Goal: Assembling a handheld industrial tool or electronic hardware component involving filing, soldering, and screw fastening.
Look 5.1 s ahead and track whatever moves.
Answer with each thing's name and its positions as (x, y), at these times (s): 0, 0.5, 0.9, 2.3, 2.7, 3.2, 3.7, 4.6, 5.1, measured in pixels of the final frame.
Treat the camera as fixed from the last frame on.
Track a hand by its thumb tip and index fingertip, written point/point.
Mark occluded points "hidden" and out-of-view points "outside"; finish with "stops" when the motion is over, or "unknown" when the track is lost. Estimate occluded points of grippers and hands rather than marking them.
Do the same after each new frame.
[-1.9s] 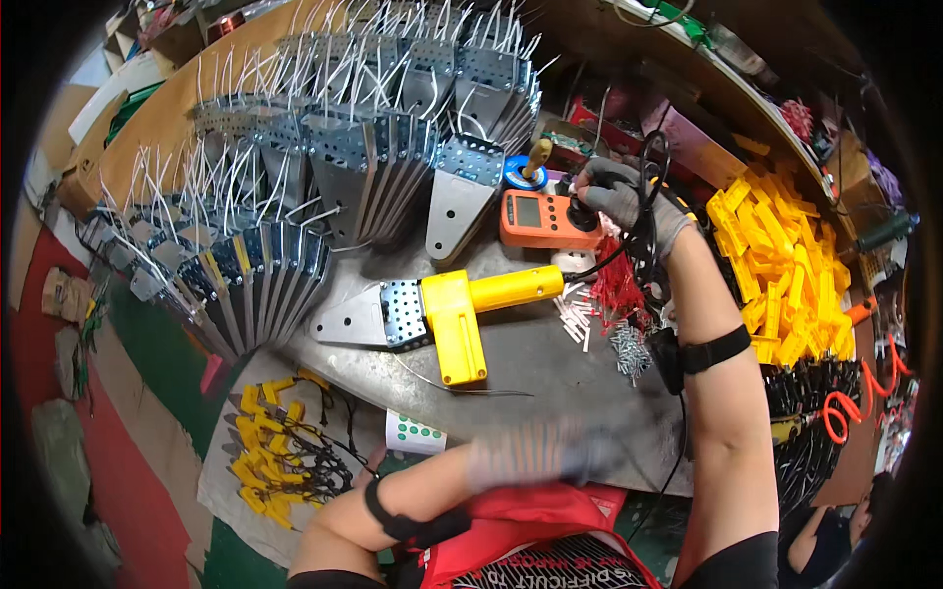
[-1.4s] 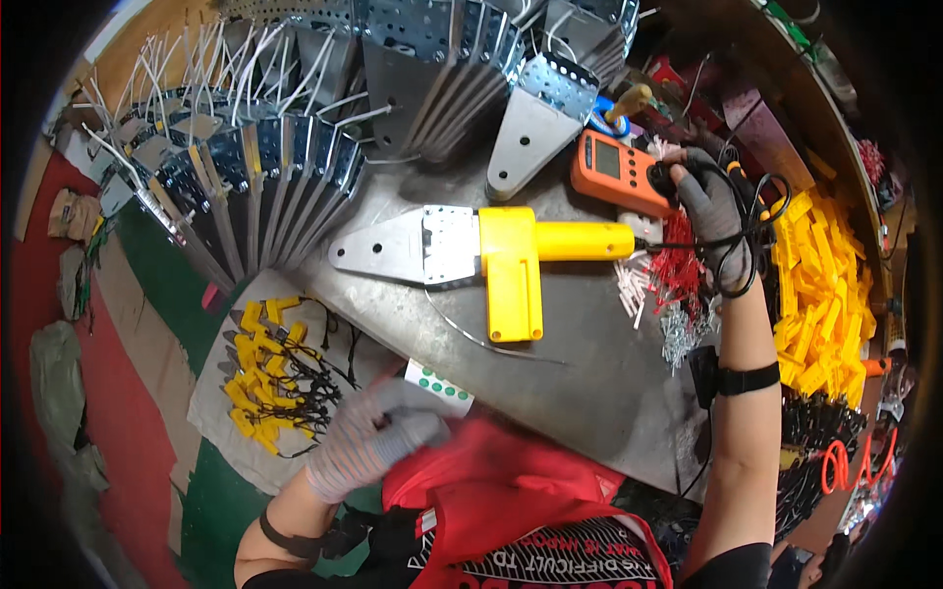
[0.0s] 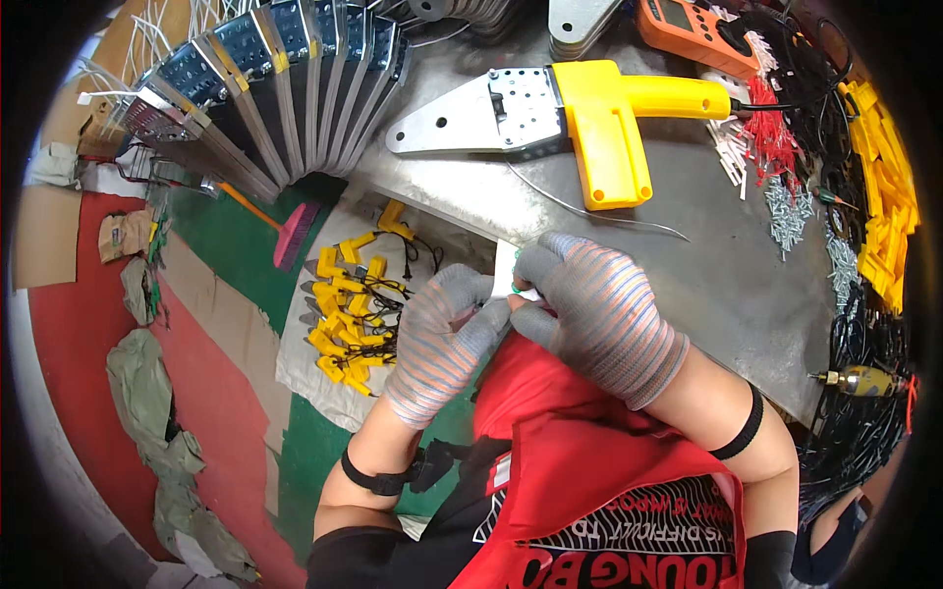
assembled yellow pipe welder with cord: (589, 106) (589, 106) (601, 103) (340, 376) hidden hidden hidden hidden hidden
metal heating plate with white wires: (581, 15) (581, 15) (581, 15) hidden (705, 285) (699, 307) (724, 308) (758, 306) (791, 303)
yellow plastic handle half-shell: hidden hidden hidden hidden hidden hidden hidden (869, 277) (881, 260)
left hand: (509, 315)/(506, 300) (486, 313)/(485, 287) (545, 176)/(550, 135) (393, 360)/(391, 341) (695, 412)/(740, 358) (728, 356)/(767, 266) (744, 355)/(778, 254) (742, 263)/(763, 230) (795, 263)/(779, 190)
right hand: (518, 310)/(530, 283) (628, 261)/(634, 255) (646, 167)/(649, 161) unknown

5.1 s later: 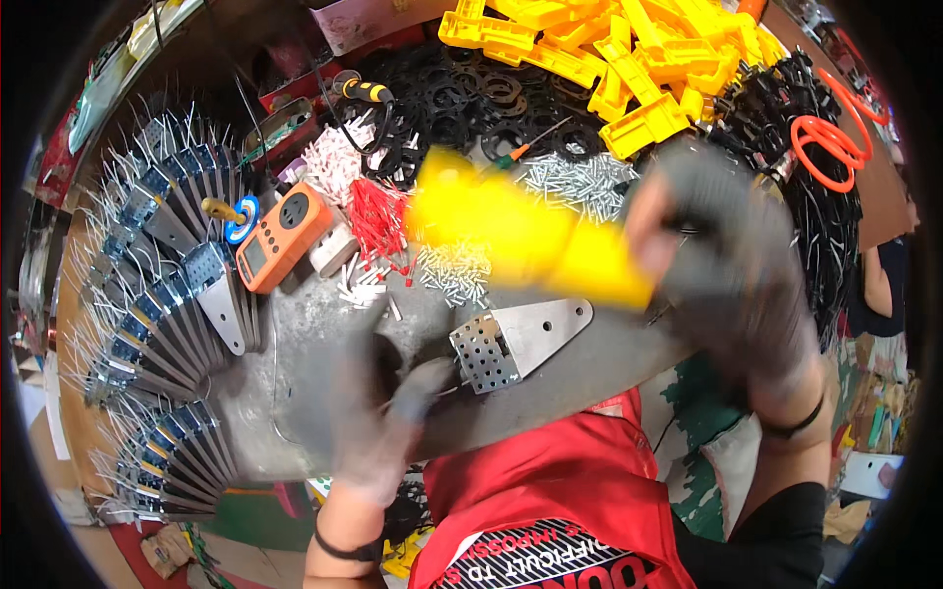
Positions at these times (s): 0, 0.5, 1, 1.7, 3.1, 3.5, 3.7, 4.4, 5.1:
metal heating plate with white wires: (516, 339) (516, 339) (516, 339) (521, 345) (513, 379) (522, 378) (536, 357) (548, 340) (551, 354)
black ring gasket: hidden (471, 371) (471, 371) (464, 369) (488, 365) (492, 364) (489, 367) (505, 394) (504, 395)
yellow plastic handle half-shell: (508, 233) (356, 442) (337, 442) (436, 414) (482, 421) (483, 420) (482, 424) (483, 427) (475, 433)
small bunch of silver screws: hidden hidden hidden (614, 213) (503, 352) (496, 354) (555, 344) (511, 398) (513, 394)
yellow pneumatic screwdriver: (748, 235) (748, 235) (748, 235) (748, 235) (748, 235) (748, 235) (748, 235) (748, 235) (766, 243)
left hand: (427, 366)/(381, 314) (336, 436)/(330, 425) (325, 420)/(315, 406) (490, 410)/(458, 329) (515, 397)/(507, 350) (515, 396)/(509, 344) (515, 401)/(505, 362) (502, 376)/(498, 359) (493, 374)/(491, 359)
right hand: (648, 254)/(650, 239) (571, 201)/(561, 187) (568, 203)/(573, 191) (618, 220)/(618, 210) (516, 358)/(512, 346) (516, 362)/(518, 344) (557, 358)/(565, 340) (537, 416)/(524, 390) (782, 246)/(760, 227)

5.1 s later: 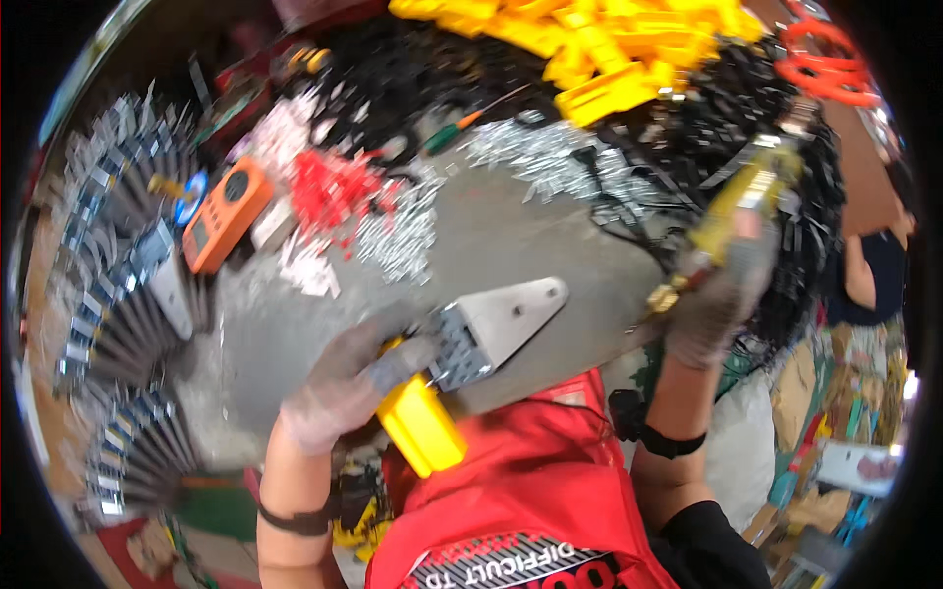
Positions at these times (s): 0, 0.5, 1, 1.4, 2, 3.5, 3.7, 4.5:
metal heating plate with white wires: (486, 327) (495, 317) (492, 322) (493, 321) (495, 322) (507, 322) (483, 286) (347, 354)
yellow plastic handle half-shell: (413, 412) (425, 407) (425, 411) (427, 411) (429, 416) (342, 408) (442, 438) (420, 334)
yellow pneumatic screwdriver: (732, 214) (614, 277) (609, 281) (611, 277) (604, 280) (727, 204) (731, 211) (731, 211)
left hand: (428, 350)/(431, 335) (443, 344)/(436, 339) (443, 345)/(436, 338) (442, 348)/(437, 338) (444, 349)/(440, 341) (474, 391)/(474, 305) (476, 360)/(461, 248) (380, 389)/(356, 302)
right hand: (749, 215)/(725, 197) (648, 243)/(602, 219) (643, 249)/(600, 231) (649, 247)/(604, 230) (638, 248)/(594, 234) (735, 227)/(732, 227) (649, 326)/(641, 265) (788, 218)/(802, 213)

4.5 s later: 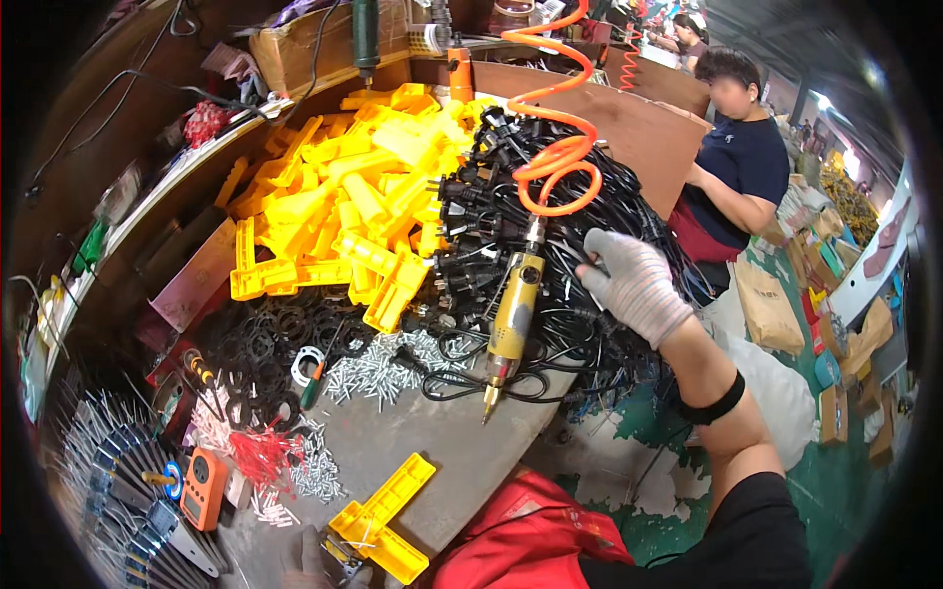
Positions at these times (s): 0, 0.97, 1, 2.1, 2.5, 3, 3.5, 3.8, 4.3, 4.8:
metal heating plate with white wires: (333, 560) (315, 570) (315, 573) (324, 570) stops
yellow plastic handle half-shell: (371, 527) (350, 516) (350, 519) (337, 532) stops
black power cord: (589, 265) (587, 105) (590, 89) (455, 438) (405, 446) (410, 443) (405, 444) (407, 439) stops
short white insulating sleeve: hidden hidden hidden hidden hidden (293, 515) (314, 530) (322, 531) (333, 530) (338, 535)
left hand: (363, 573)/(309, 526) (425, 567)/(399, 529) (429, 568)/(405, 531) (424, 577)/(409, 579) (280, 525)/(274, 518) (294, 529)/(286, 518) (313, 537)/(308, 529) (324, 542)/(313, 538) (333, 544)/(326, 540) (337, 547)/(331, 544)
right hand: (586, 263)/(596, 247) (588, 114)/(590, 100) (583, 98)/(585, 84) (462, 557)/(448, 548) (393, 512)/(406, 519) (374, 515)/(382, 517) (366, 522)/(374, 519) (369, 527)/(377, 523) (374, 528)/(385, 526) (377, 528)/(386, 526)

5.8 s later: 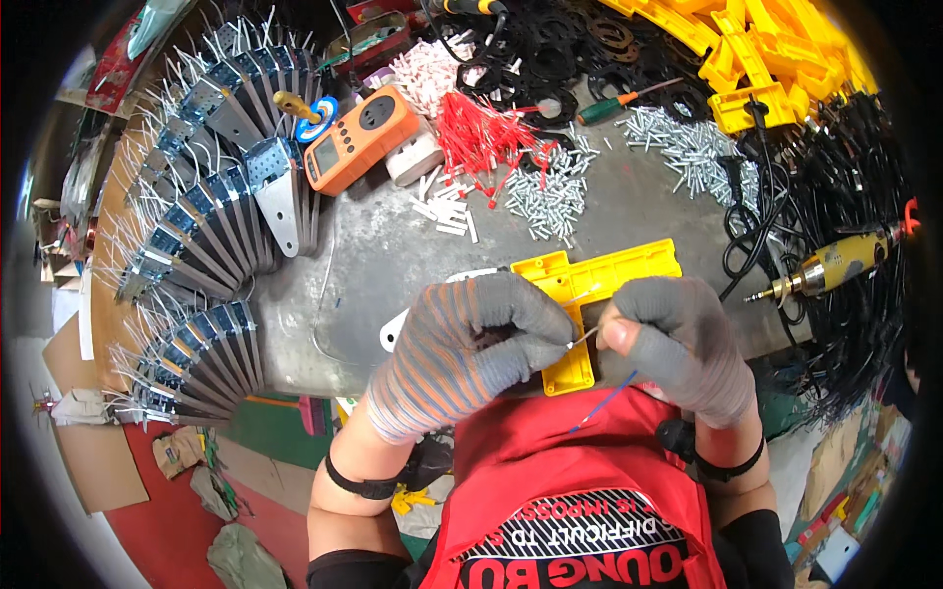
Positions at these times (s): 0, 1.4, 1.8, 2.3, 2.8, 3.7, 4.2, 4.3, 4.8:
short white insulating sleeve: (569, 346) hidden (558, 334) (583, 338) (642, 259) (627, 295) (590, 295) (586, 317) (593, 336)
short white insulating sleeve: hidden hidden hidden hidden hidden (572, 306) (590, 317) (576, 327) (603, 326)
left hand: (555, 356)/(550, 343) (567, 367)/(562, 348) (578, 362)/(568, 340) (536, 327)/(529, 301) (444, 237)/(442, 225) (553, 323)/(545, 299) (587, 348)/(580, 292) (577, 350)/(575, 296) (575, 368)/(567, 300)
right hand: (614, 338)/(621, 350) (596, 347)/(612, 354) (592, 348)/(603, 347) (595, 356)/(590, 308) (624, 285)/(612, 289) (603, 318)/(607, 316) (628, 320)/(624, 320) (624, 326)/(624, 324) (631, 335)/(628, 331)

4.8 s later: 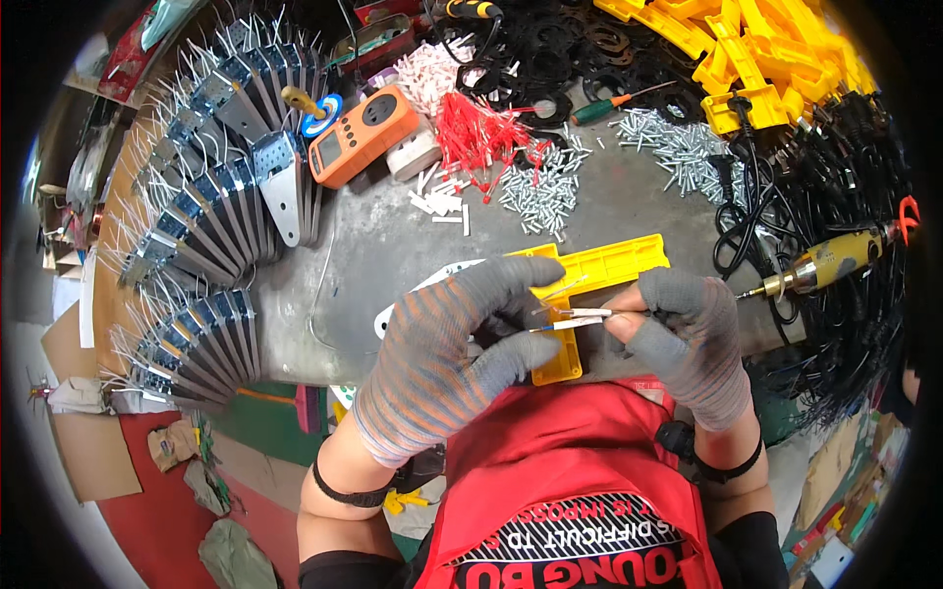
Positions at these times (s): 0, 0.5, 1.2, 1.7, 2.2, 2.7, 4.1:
black power cord: (732, 255) (716, 248) (717, 215) (720, 232) (702, 244) (702, 259) (679, 256)
red indicator light with wire leads: hidden hidden hidden (564, 210) (529, 287) hidden (462, 301)
left hand: (557, 350)/(549, 283) (492, 386)/(499, 366) (481, 207)/(469, 202) (538, 257)/(527, 256) (527, 316)/(528, 284) (488, 320)/(492, 303) (492, 318)/(491, 306)
right hand: (616, 321)/(613, 318) (578, 383)/(583, 361) (681, 252)/(639, 277) (588, 266)/(580, 252) (577, 308)/(582, 296) (558, 364)/(544, 347) (536, 285)/(528, 278)

